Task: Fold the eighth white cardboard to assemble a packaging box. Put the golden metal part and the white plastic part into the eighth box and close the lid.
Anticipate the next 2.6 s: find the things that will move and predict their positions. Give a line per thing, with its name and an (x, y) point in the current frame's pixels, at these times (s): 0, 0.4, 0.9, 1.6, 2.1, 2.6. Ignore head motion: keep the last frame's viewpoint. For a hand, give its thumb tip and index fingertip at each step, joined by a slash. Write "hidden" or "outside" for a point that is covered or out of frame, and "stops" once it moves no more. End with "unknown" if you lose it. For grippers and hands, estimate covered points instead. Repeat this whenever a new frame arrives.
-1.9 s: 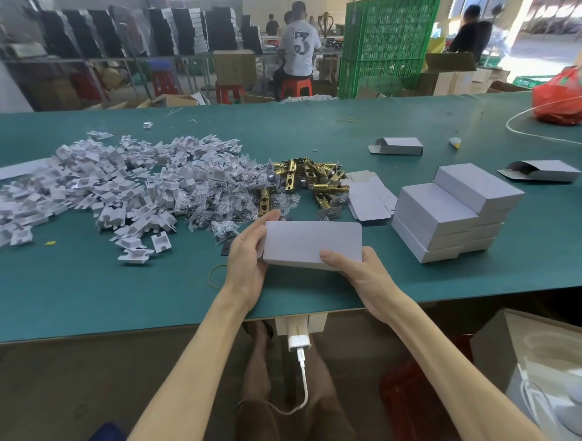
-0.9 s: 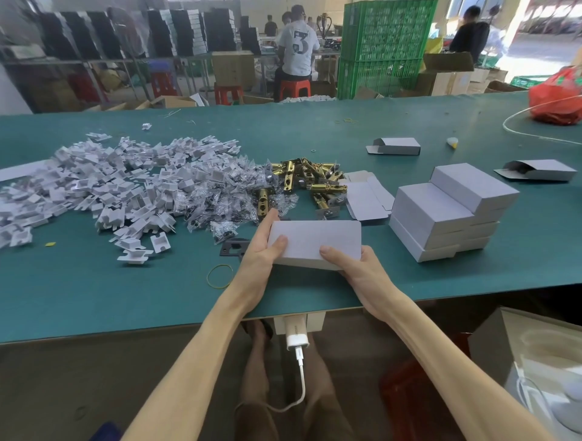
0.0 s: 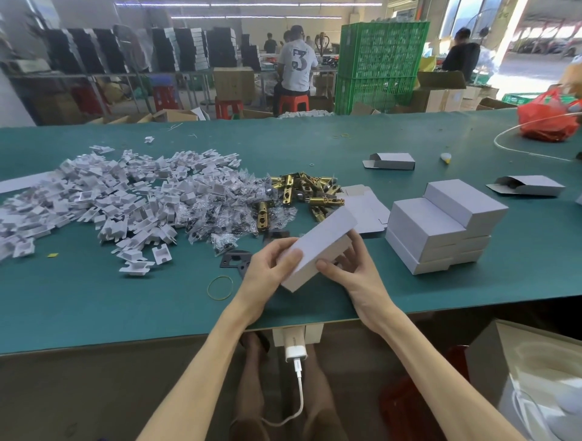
white cardboard box: (317, 247) (309, 243) (311, 253) (277, 235) (295, 238) (304, 245)
golden metal latch: (325, 202) (325, 202) (325, 202) (325, 202) (320, 202) (317, 184)
left hand: (301, 250)/(302, 240) (305, 250)/(306, 235) (314, 256)/(322, 241) (276, 235)/(282, 244) (306, 260)/(291, 245) (305, 256)/(295, 245)
right hand: (315, 264)/(335, 224) (321, 255)/(339, 220) (322, 254)/(328, 226) (326, 227)/(330, 219) (342, 206)/(341, 206) (325, 168)/(329, 182)

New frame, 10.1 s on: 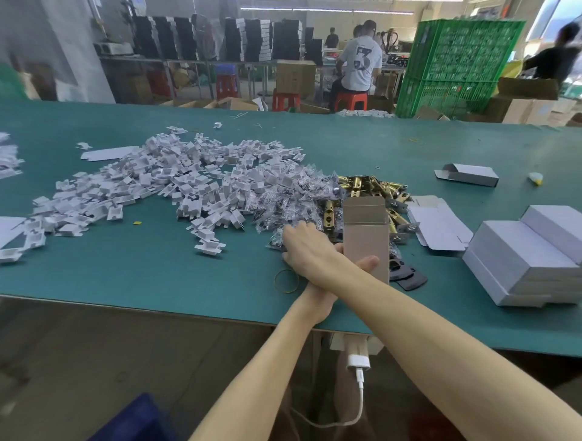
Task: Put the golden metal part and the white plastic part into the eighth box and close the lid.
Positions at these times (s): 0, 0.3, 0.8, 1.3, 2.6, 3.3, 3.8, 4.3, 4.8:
white cardboard box: (366, 241) (371, 241) (368, 238) (368, 253) (370, 267) (371, 270) (371, 265) (372, 261) (370, 254)
black metal plate: (292, 252) (291, 250) (293, 244) (351, 198) hidden hidden hidden hidden hidden
small clear bag of screws: (276, 241) (276, 241) (276, 241) (276, 241) (276, 241) (276, 241) (271, 234) (302, 197) (371, 217)
right hand: (295, 247)/(294, 242) (303, 249)/(297, 242) (276, 244)/(287, 239) (352, 185)/(356, 192) (345, 232)/(365, 223) (323, 193)/(330, 192) (282, 242)/(274, 233) (305, 201)/(294, 195) (381, 219)/(373, 213)

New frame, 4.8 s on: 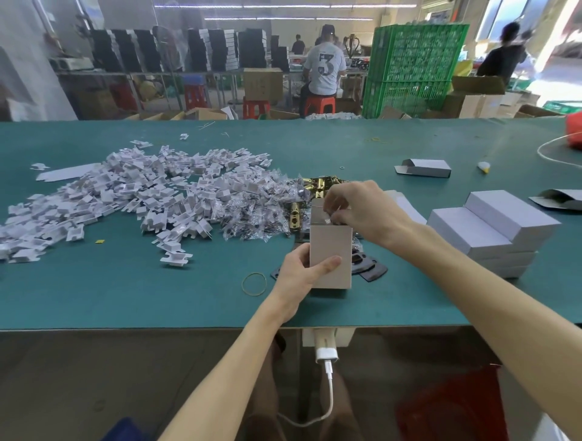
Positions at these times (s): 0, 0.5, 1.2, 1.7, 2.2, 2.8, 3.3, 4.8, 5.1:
white cardboard box: (331, 250) (330, 248) (330, 264) (337, 279) (335, 281) (326, 259) (336, 268) stops
left hand: (339, 259)/(330, 247) (340, 257)/(330, 245) (330, 248)/(322, 229) (327, 250)/(333, 250) (328, 251)/(335, 247) (309, 241)/(287, 218) (314, 249)/(315, 228) (312, 244)/(319, 242) (310, 242)/(319, 243)
right hand: (336, 216)/(328, 211) (326, 216)/(340, 232) (347, 237)/(345, 230) (349, 248)/(343, 248) (346, 248)/(342, 249) (338, 254)/(338, 235) (341, 256)/(339, 242) (348, 255)/(344, 248) (347, 256)/(344, 250)

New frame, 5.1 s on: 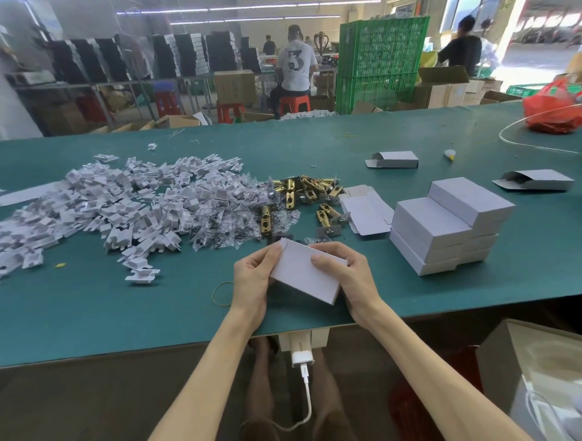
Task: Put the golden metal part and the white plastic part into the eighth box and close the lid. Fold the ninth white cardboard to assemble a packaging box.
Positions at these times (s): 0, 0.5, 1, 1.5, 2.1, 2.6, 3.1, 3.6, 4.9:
white cardboard box: (307, 271) (307, 273) (311, 269) (306, 272) (305, 259) (432, 193) (422, 201) (433, 206) (433, 206)
white cardboard box blank: (366, 211) (366, 211) (366, 211) (366, 211) (366, 211) (366, 211) (366, 211) (366, 204) (289, 237)
left hand: (278, 246)/(287, 246) (278, 247)/(287, 245) (290, 254)/(290, 235) (285, 254)/(287, 238) (283, 249)/(292, 239) (277, 252)/(290, 241) (279, 255)/(292, 246) (281, 258)/(296, 249) (270, 237)/(286, 237)
right hand: (313, 257)/(310, 250) (311, 256)/(310, 252) (313, 252)/(313, 248) (305, 256)/(311, 242) (300, 274)/(311, 238) (424, 203)/(448, 190) (417, 207)/(432, 194) (379, 233)/(369, 223) (341, 251)/(329, 241)

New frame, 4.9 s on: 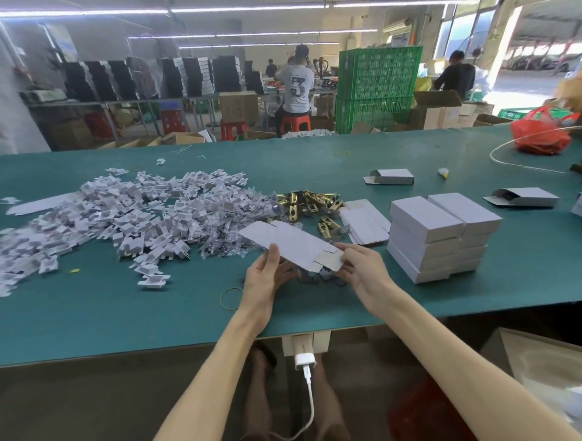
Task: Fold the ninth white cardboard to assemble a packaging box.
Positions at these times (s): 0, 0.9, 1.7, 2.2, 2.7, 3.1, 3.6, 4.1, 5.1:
white cardboard box blank: (293, 246) (297, 261) (290, 259) (299, 272) (301, 277) (305, 277) (318, 284) (317, 291) (292, 270)
left hand: (276, 245)/(290, 246) (311, 270)/(304, 248) (295, 251)/(289, 250) (292, 258)/(292, 258) (289, 260)/(291, 257) (289, 256)/(287, 245) (302, 259)/(305, 250) (302, 265)/(307, 260) (269, 252)/(236, 237)
right hand: (341, 259)/(330, 249) (328, 270)/(327, 254) (317, 266)/(322, 264) (320, 267)/(313, 263) (321, 264)/(312, 264) (312, 260)/(305, 247) (319, 261)/(318, 242) (315, 269)/(314, 250) (319, 264)/(311, 257)

